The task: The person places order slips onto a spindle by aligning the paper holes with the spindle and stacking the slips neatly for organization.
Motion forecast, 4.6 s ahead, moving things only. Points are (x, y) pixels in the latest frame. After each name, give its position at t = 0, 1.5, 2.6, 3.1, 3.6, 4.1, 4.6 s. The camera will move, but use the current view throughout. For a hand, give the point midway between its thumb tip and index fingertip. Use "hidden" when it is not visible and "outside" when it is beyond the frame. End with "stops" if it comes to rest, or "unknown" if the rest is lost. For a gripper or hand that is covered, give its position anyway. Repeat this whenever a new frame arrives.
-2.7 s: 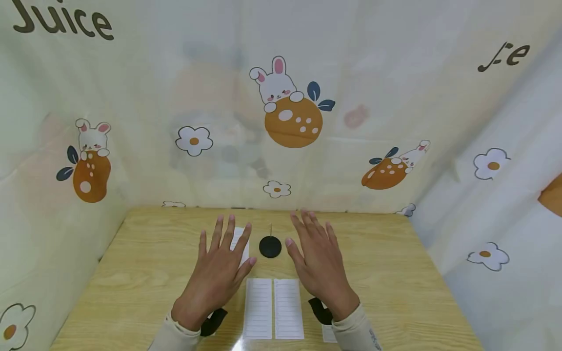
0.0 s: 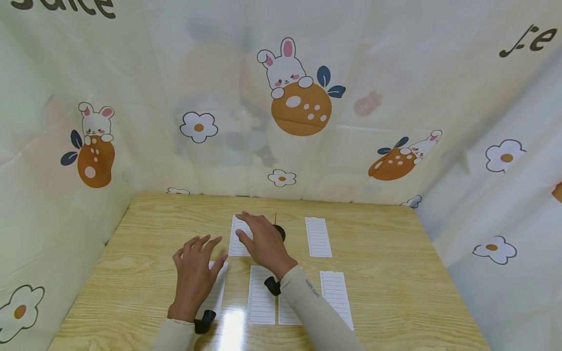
white lined order slip: (240, 237) (240, 237) (240, 237) (242, 236) (238, 234) (236, 227) (234, 219)
left hand: (235, 245) (242, 241) (243, 243) (242, 244) (241, 244) (237, 239) (234, 230)
right hand: (247, 223) (253, 215) (257, 218) (255, 220) (251, 215) (251, 208) (254, 202)

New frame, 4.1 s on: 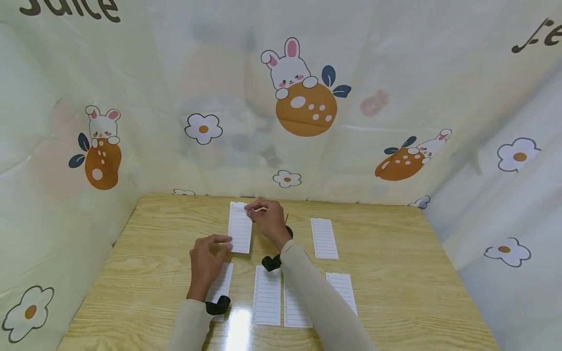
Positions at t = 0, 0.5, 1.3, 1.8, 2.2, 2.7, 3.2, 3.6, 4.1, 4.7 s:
white lined order slip: (241, 228) (239, 220) (236, 211) (236, 210) (241, 212) (249, 212) (259, 209) (265, 206) (271, 209) (275, 214)
left hand: (242, 240) (239, 232) (240, 225) (237, 224) (238, 224) (242, 222) (248, 215) (255, 210) (258, 208) (261, 210)
right hand: (256, 210) (259, 203) (262, 196) (264, 197) (269, 195) (278, 198) (289, 199) (296, 198) (301, 200) (304, 206)

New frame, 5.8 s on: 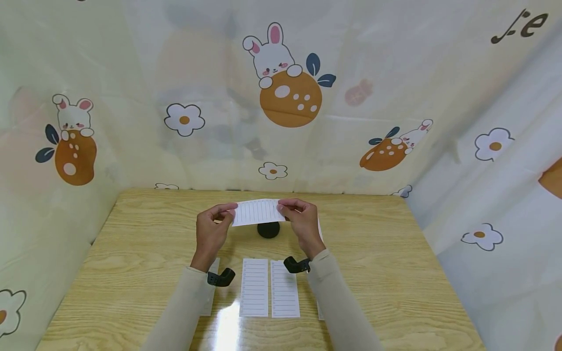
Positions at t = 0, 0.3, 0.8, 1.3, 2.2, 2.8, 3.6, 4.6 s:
white lined order slip: (258, 212) (257, 214) (256, 218) (254, 220) (255, 222) (254, 224) (255, 227) (261, 228)
left hand: (246, 208) (246, 209) (246, 212) (246, 215) (247, 219) stops
right hand: (288, 204) (287, 205) (286, 210) (286, 214) (284, 218) (283, 221) (283, 223) (287, 214)

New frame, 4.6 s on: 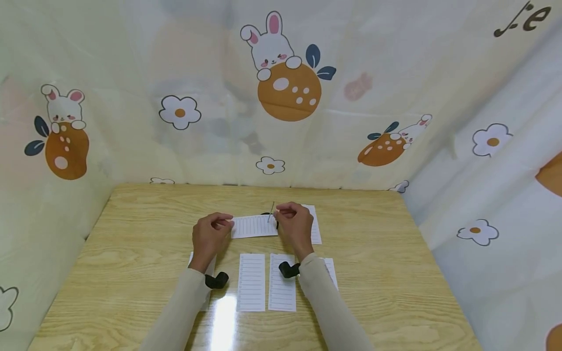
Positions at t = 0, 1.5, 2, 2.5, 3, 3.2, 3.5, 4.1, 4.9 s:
left hand: (243, 219) (221, 240) (212, 252) (205, 260) (201, 265) (200, 267) (197, 272) (196, 278) (201, 282)
right hand: (284, 209) (266, 205) (255, 210) (237, 221) (227, 232) (223, 235) (220, 241) (218, 248) (218, 253)

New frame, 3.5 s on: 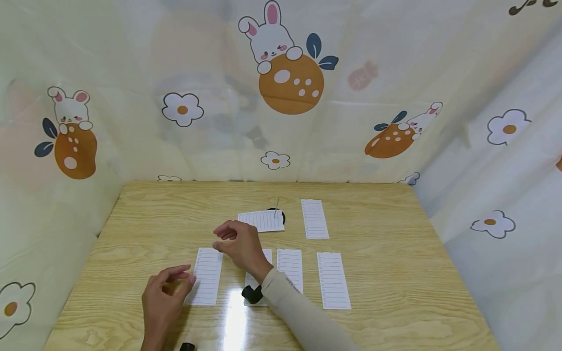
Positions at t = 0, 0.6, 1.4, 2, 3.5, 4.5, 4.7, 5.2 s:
white lined order slip: (206, 276) (206, 276) (206, 276) (207, 275) (210, 266) (209, 252) (209, 252) (214, 248)
left hand: (204, 268) (203, 274) (208, 278) (210, 278) (206, 275) (200, 262) stops
right hand: (225, 237) (224, 245) (225, 250) (224, 250) (229, 246) (230, 235) (231, 236) (236, 229)

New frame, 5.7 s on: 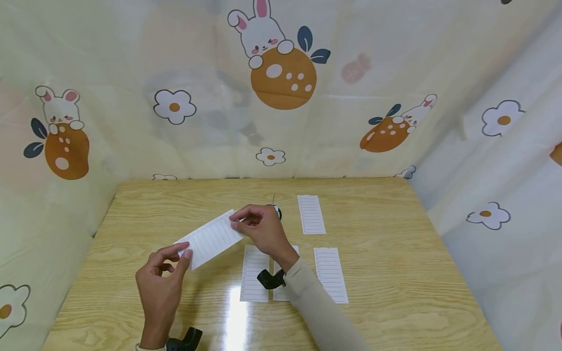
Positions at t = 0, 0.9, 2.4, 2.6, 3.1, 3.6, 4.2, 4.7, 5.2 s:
white lined order slip: (211, 240) (226, 223) (248, 201) (250, 200) (255, 197) (259, 196) (259, 196) (260, 198) (260, 202)
left hand: (201, 245) (214, 225) (238, 200) (241, 198) (246, 194) (250, 193) stops
right hand: (242, 221) (258, 209) (280, 192) (282, 191) (286, 189) (288, 188) (289, 189) (288, 191) (288, 195)

